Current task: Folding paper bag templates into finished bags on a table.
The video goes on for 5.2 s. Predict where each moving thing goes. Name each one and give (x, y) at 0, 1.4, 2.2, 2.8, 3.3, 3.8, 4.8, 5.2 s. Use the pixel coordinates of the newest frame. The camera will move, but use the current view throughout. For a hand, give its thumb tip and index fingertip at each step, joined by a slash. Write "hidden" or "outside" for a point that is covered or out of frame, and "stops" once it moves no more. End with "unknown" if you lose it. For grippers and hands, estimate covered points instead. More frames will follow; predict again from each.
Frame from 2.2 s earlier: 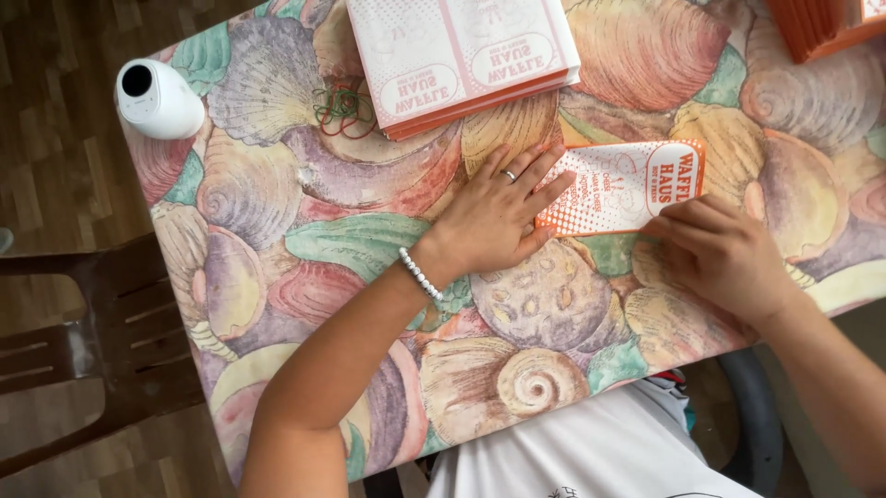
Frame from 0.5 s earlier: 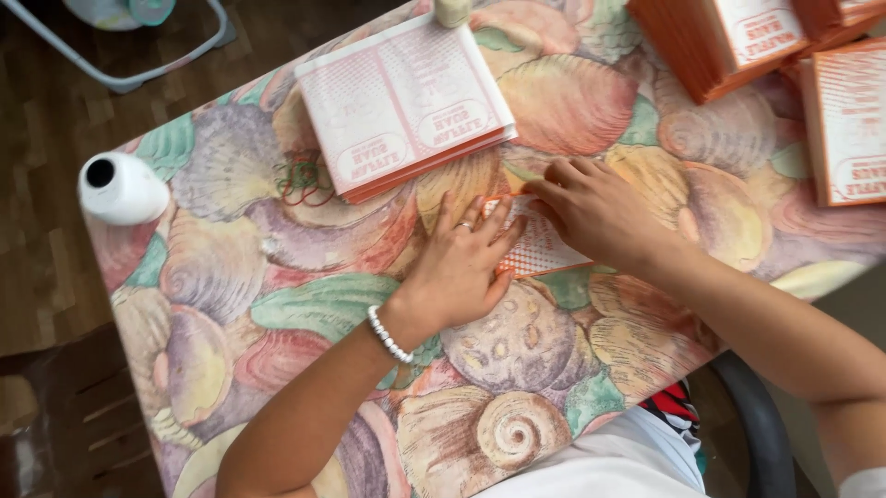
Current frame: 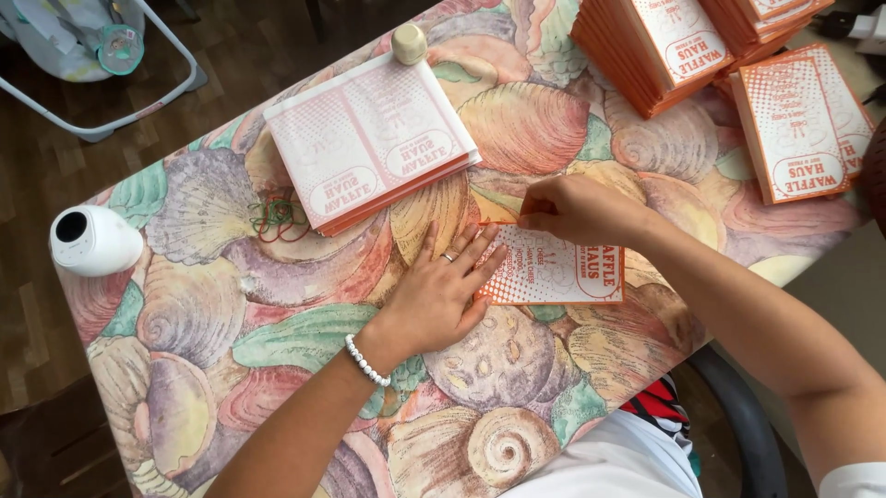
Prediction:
folded orange and white Waffle Haus bag: (551, 266) (516, 289) (518, 293) (519, 294) (520, 294) (542, 300) hidden hidden
small stack of folded orange and white bags: (796, 125) (796, 125) (757, 135) (744, 146) (742, 149) (752, 153) (570, 182) (565, 186)
left hand: (490, 301)/(508, 253) (458, 263)/(469, 259) (474, 282)/(470, 243) (476, 279)/(481, 253) (477, 279)/(483, 254) (504, 274)/(504, 259) (562, 209)/(481, 127) (552, 227)/(520, 192)
right hand: (528, 220)/(528, 223) (578, 249)/(574, 256) (759, 94)/(807, 112) (751, 93)/(792, 122) (760, 87)/(804, 101) (765, 134)/(777, 104) (567, 194)/(586, 160) (560, 229)/(583, 164)

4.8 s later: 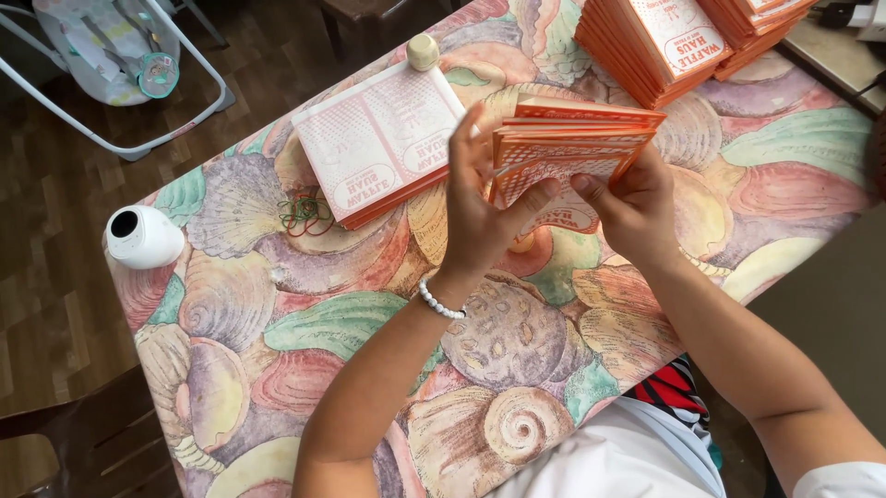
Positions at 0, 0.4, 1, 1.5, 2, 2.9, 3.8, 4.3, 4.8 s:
small stack of folded orange and white bags: (568, 162) (566, 170) (559, 180) (586, 185) (573, 196) (586, 233) (695, 183) (776, 116) (763, 112)
left hand: (561, 185)/(485, 115) (554, 207)/(524, 177) (562, 216)/(527, 202) (572, 215)/(557, 200) (569, 213)/(542, 145) (558, 185)/(555, 169) (538, 198)/(530, 199) (547, 214)/(536, 201) (486, 188)/(488, 171)
right hand: (568, 178)/(584, 145) (564, 214)/(583, 151) (583, 199)/(557, 100) (706, 137)/(621, 73) (603, 185)/(609, 165) (648, 162)/(646, 108) (718, 173)/(707, 168) (798, 111)/(815, 102) (812, 53)/(816, 54)

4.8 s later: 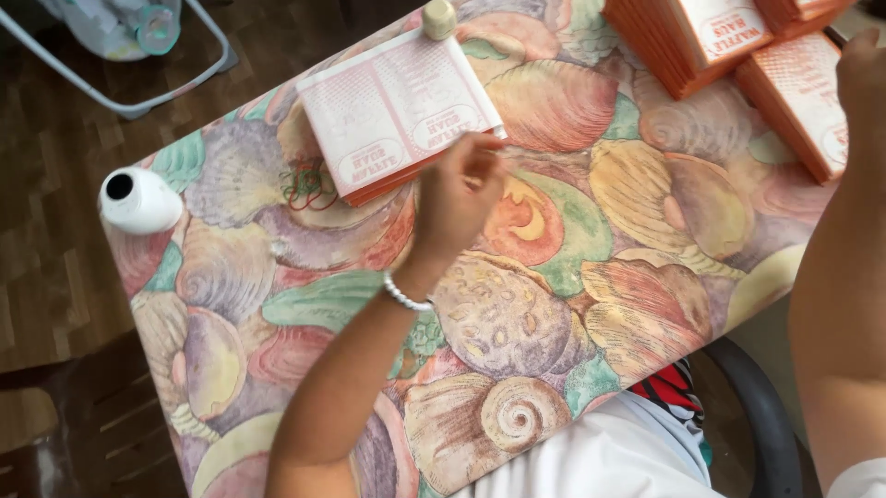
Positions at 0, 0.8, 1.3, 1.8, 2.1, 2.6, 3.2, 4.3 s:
thin bunch of white and pink bag template sheets: (399, 112) (371, 94) (368, 100) (371, 100) (373, 98) (368, 99) (364, 96) (354, 128)
left hand: (504, 169)/(508, 150) (365, 164)/(358, 155) (358, 161)/(335, 155) (358, 158)/(314, 144) (357, 168)/(345, 162) (333, 154)/(347, 157) (357, 167)/(353, 139) (289, 140)/(288, 135)
right hand: (862, 42)/(866, 43) (389, 154)/(388, 152) (393, 125)/(389, 108) (379, 139)/(383, 136) (387, 122)/(396, 130) (378, 158)/(380, 149) (380, 141)/(358, 118) (416, 52)/(410, 16)

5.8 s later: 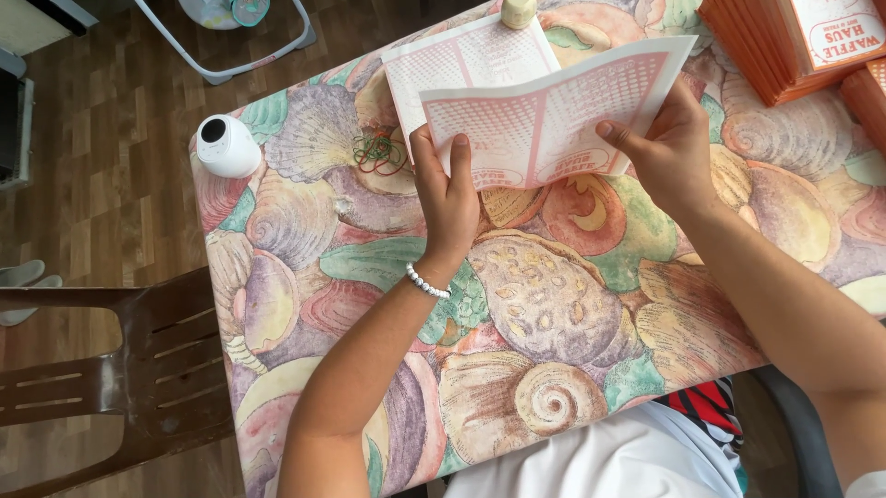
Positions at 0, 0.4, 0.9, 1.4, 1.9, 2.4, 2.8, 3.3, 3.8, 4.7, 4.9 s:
thin bunch of white and pink bag template sheets: (547, 122) (544, 123) (552, 121) (550, 120) (551, 124) (549, 121) (550, 122) (545, 120) (547, 120) (540, 117) (564, 144)
left hand: (458, 138)/(450, 124) (460, 146)/(436, 115) (466, 146)/(462, 140) (463, 145)/(468, 149) (464, 148)/(464, 136) (470, 144)/(475, 142) (467, 143)/(469, 139) (465, 148)/(466, 141) (469, 144)/(475, 140) (469, 154)/(450, 135) (487, 187)/(493, 193)
right hand: (600, 125)/(624, 81) (604, 123)/(617, 90) (610, 123)/(617, 93) (607, 122)/(616, 98) (604, 125)/(612, 107) (597, 132)/(604, 112) (596, 134)/(598, 115) (596, 135)/(597, 117) (597, 136)/(599, 116) (505, 72)/(521, 77) (527, 86)/(532, 99)

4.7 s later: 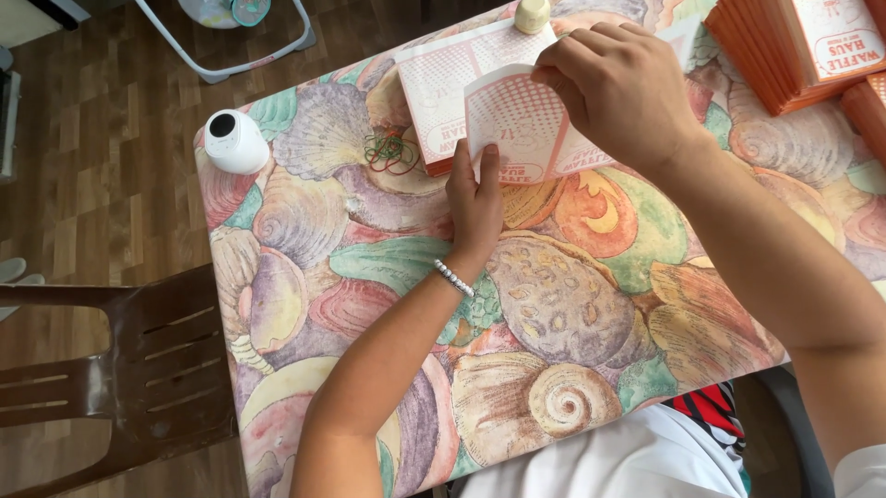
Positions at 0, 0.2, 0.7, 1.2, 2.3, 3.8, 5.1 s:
thin bunch of white and pink bag template sheets: (565, 113) (593, 140) (582, 258) (584, 256) (580, 258) (583, 259) (586, 262)
left hand: (491, 150)/(468, 132) (513, 182)/(516, 188) (488, 203)/(488, 197) (492, 209)/(491, 204) (497, 203)/(484, 223) (506, 232)/(519, 205) (525, 225)/(549, 200)
right hand: (537, 67)/(551, 73) (560, 80)/(563, 95) (532, 197)/(523, 189) (539, 194)/(532, 187) (554, 208)/(542, 207) (563, 206)/(551, 204) (600, 203)/(579, 200)

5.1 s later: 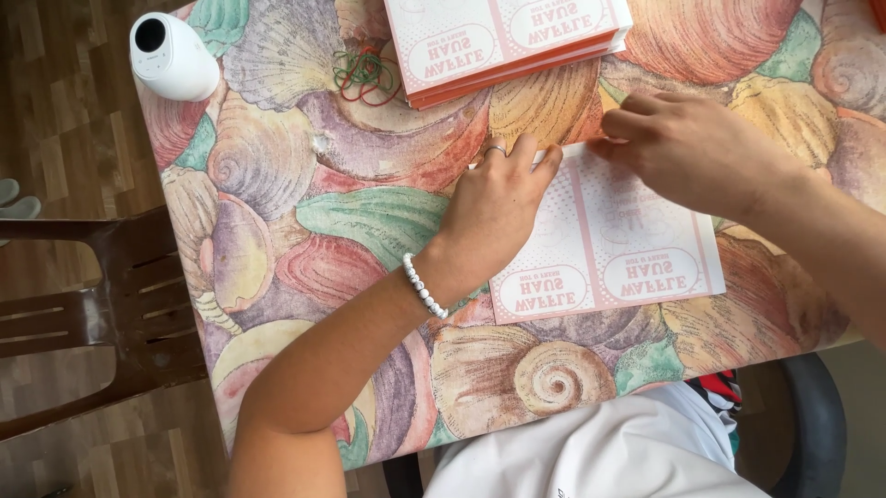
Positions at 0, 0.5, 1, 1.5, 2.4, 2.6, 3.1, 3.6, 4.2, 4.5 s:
thin bunch of white and pink bag template sheets: (592, 230) (594, 231) (593, 231) (590, 230) (589, 231) (583, 231) (591, 230) (588, 222) (677, 116) (659, 126)
left hand: (523, 181)/(555, 150) (536, 187)/(556, 151) (555, 180)/(592, 140) (554, 179)/(586, 141) (498, 192)/(517, 166) (495, 196)/(524, 162) (585, 179)/(569, 135) (589, 168)/(583, 147) (562, 136)/(544, 152) (558, 147)/(542, 169)
right hand: (620, 155)/(594, 149) (642, 147)/(606, 142) (669, 144)/(624, 136) (682, 146)/(642, 141) (655, 163)/(633, 158) (555, 181)/(552, 176) (666, 153)/(660, 153) (694, 131)/(671, 115) (752, 106)/(784, 51) (829, 57)/outside

